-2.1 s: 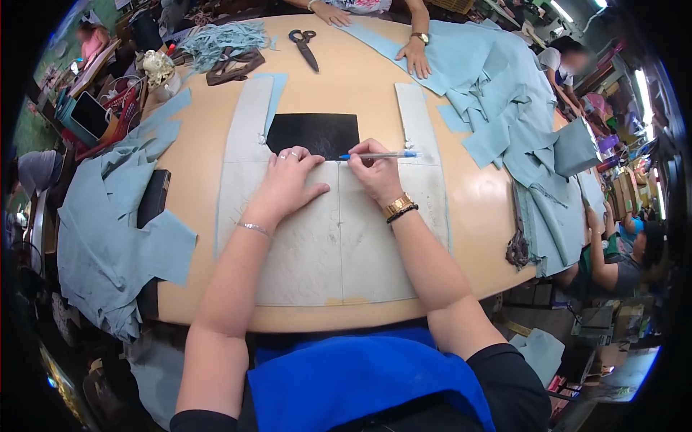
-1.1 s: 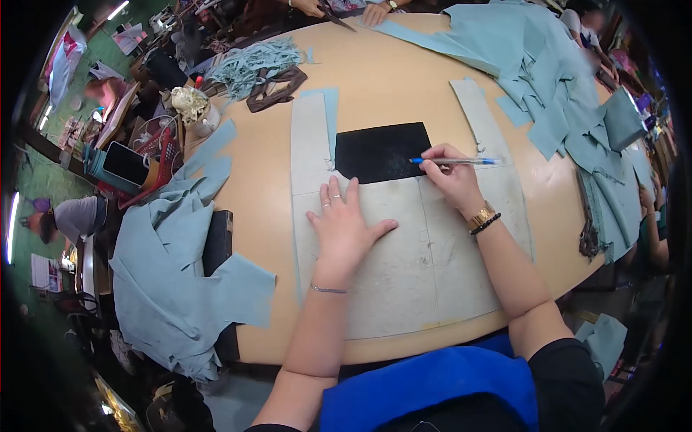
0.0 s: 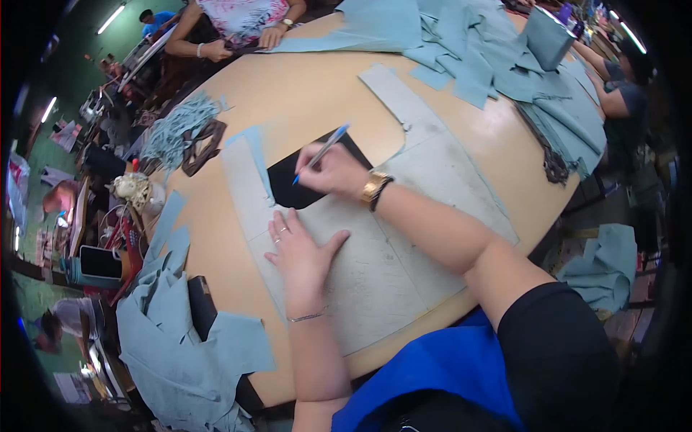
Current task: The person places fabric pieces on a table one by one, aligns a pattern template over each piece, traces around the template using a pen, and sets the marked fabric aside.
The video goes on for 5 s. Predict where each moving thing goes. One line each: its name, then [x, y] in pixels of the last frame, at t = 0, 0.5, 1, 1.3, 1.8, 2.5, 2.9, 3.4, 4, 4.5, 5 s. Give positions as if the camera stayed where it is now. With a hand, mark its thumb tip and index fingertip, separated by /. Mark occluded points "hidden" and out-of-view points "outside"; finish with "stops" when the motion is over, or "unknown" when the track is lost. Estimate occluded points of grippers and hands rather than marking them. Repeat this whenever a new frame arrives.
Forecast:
blue ballpoint pen: [322, 152] [437, 115] [438, 110] [439, 115] [436, 118] [447, 111] [502, 173] [596, 147] [458, 203] stops
grey cardboard pattern template: [389, 251] [378, 243] [376, 245] [381, 251] [380, 250] [379, 250] [402, 258] [483, 106] [499, 79] stops
light blue fabric piece: [256, 146] [256, 146] [256, 146] [256, 146] [256, 146] [256, 146] [256, 146] [379, 251] [236, 415] outside outside
left hand: [345, 237]/[286, 212] [346, 235]/[290, 211] [349, 234]/[307, 203] [354, 237]/[313, 207] unknown
right hand: [304, 173]/[306, 172] [418, 124]/[420, 125] [419, 120]/[421, 121] [418, 124]/[420, 126] [417, 128]/[419, 129] [428, 116]/[425, 117] [487, 169]/[487, 153] [589, 127]/[589, 116] [442, 208]/[433, 183] [444, 209]/[435, 185] [447, 209]/[438, 187]

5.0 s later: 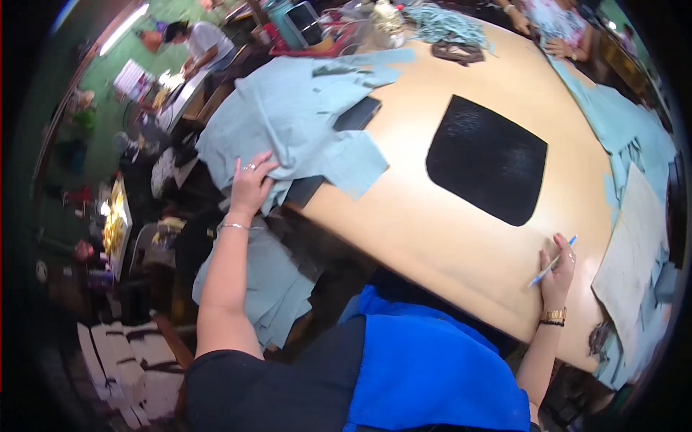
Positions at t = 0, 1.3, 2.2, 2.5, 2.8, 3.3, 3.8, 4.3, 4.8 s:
blue ballpoint pen: [552, 262] [565, 268] hidden [634, 190] hidden [561, 279] [581, 317] [613, 335] hidden
grey cardboard pattern template: [631, 257] [631, 257] [631, 257] [631, 257] [631, 257] [631, 257] [631, 257] [634, 248] [662, 237]
light blue fabric piece: [297, 124] [452, 208] [561, 347] [516, 182] [571, 21] [521, 188] [504, 226] [501, 234] [507, 238]
left hand: [273, 177]/[276, 164] [445, 277]/[452, 260] [321, 249]/[309, 225] [467, 72]/[462, 64] outside [447, 187]/[450, 178] [431, 227]/[432, 218] [423, 247]/[423, 239] [433, 232]/[431, 223]

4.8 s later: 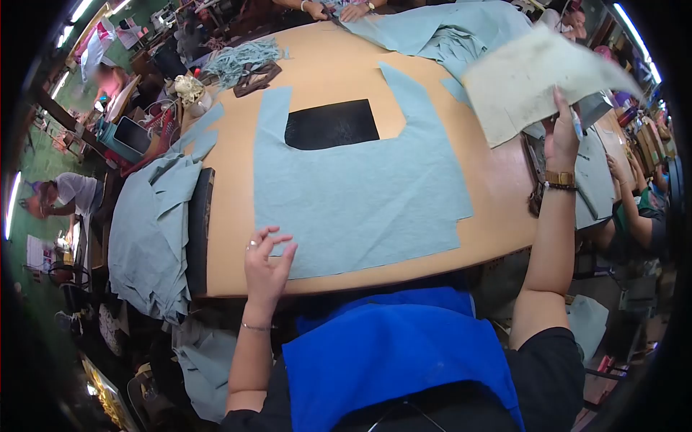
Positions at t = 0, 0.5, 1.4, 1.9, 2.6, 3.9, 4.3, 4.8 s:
blue ballpoint pen: [576, 125] [527, 135] [516, 154] [473, 180] [463, 171] [481, 182] [493, 172] [491, 173]
grey cardboard pattern template: [535, 81] [403, 174] [368, 179] [369, 195] [376, 195] [354, 206] [363, 200] [365, 200]
left hand: [294, 246]/[289, 240] [279, 176]/[293, 160] [262, 197]/[255, 184] [270, 216]/[259, 207] [270, 216]/[255, 204] [268, 218]/[255, 202] [330, 171]/[326, 145] [342, 168]/[339, 146]
right hand: [556, 87]/[560, 80] [486, 114]/[474, 102] [479, 133]/[473, 120] [448, 175]/[458, 158] [445, 172]/[457, 157] [459, 172]/[465, 164] [491, 152]/[474, 153] [472, 162]/[473, 155]

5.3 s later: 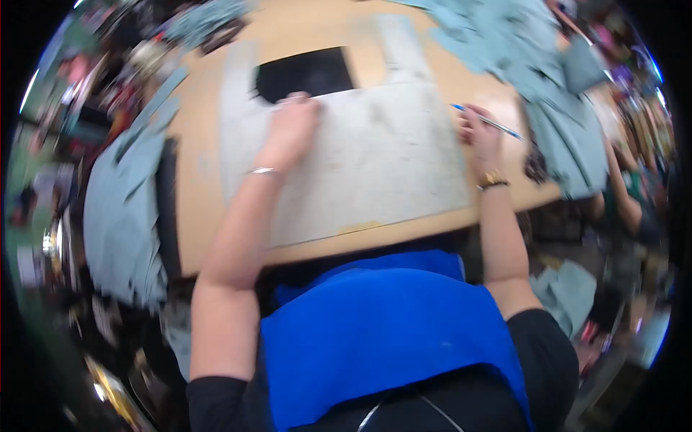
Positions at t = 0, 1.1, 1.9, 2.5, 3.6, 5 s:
blue ballpoint pen: [487, 121] [357, 84] [357, 80] [389, 66] [423, 65] [451, 115]
right hand: [468, 110]/[465, 107] [334, 92]/[338, 91] [334, 90]/[337, 89] [362, 69]/[363, 69] [401, 67]/[404, 68] [430, 111]/[443, 97]

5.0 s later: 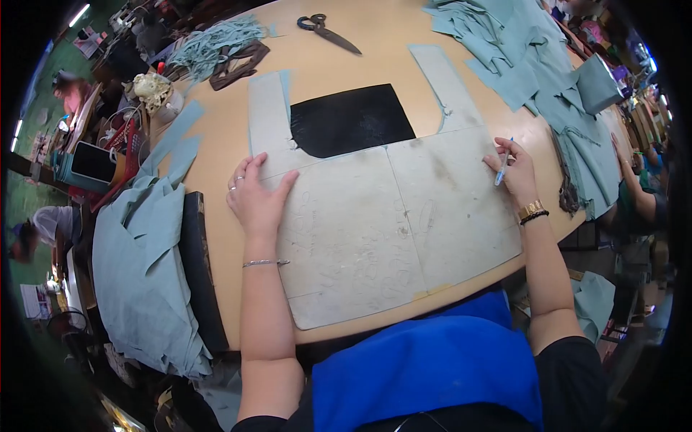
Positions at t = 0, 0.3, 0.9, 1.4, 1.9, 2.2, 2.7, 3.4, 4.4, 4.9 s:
blue ballpoint pen: [504, 162] [502, 162] [482, 140] [329, 125] [330, 125] [328, 126] [341, 114] [328, 127] [524, 193] [614, 218]
grey cardboard pattern template: [405, 218] [401, 219] [407, 218] [391, 224] [396, 224] [396, 224] [397, 239] [402, 231] [399, 221] [510, 134]
light blue fabric piece: [285, 86] [285, 86] [285, 86] [285, 86] [285, 86] [285, 86] [285, 86] [285, 86] [285, 86] [377, 225]
left hand: [292, 176]/[263, 159] [291, 176]/[264, 159] [290, 177]/[267, 157] [290, 176]/[267, 159] [290, 176]/[268, 159] [291, 176]/[267, 160] [263, 188]/[265, 172] [274, 193]/[284, 200] [248, 186]/[284, 181] [322, 209]/[297, 172]
right hand: [485, 159]/[494, 141] [483, 159]/[493, 144] [448, 125]/[443, 113] [305, 144]/[307, 142] [305, 141]/[306, 140] [304, 143]/[307, 143] [307, 125]/[308, 125] [304, 146]/[306, 144] [505, 180]/[507, 170] [611, 186]/[607, 175]

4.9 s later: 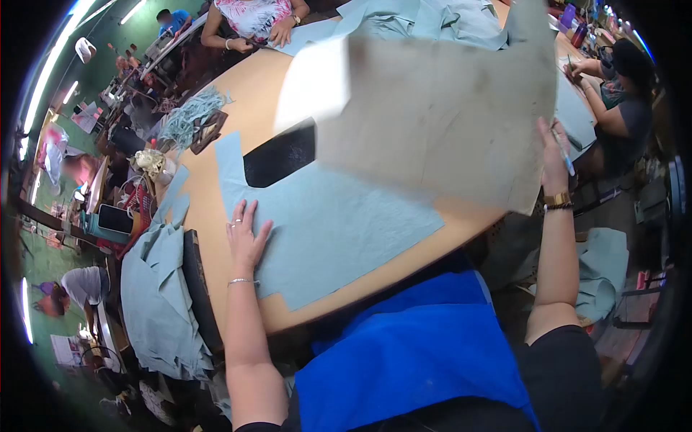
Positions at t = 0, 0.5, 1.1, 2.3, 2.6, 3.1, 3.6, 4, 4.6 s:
blue ballpoint pen: [563, 152] [416, 101] [377, 110] [462, 139] [462, 138] [459, 143] [457, 149] [453, 151] [368, 280]
grey cardboard pattern template: [432, 119] [473, 101] stops
light blue fabric piece: [330, 232] [342, 216] hidden [203, 369] [272, 423] [233, 414] stops
light blue fabric piece: [160, 300] [160, 300] [160, 300] [160, 300] [160, 300] [160, 300] [179, 267] [297, 256] [290, 255]
right hand: [541, 120]/[537, 111] [392, 102]/[388, 99] [359, 118]/[362, 120] [438, 130]/[430, 128] [440, 128]/[432, 126] [438, 130]/[431, 129] [435, 132]/[428, 132] [433, 135]/[427, 133] [375, 294]/[348, 281]

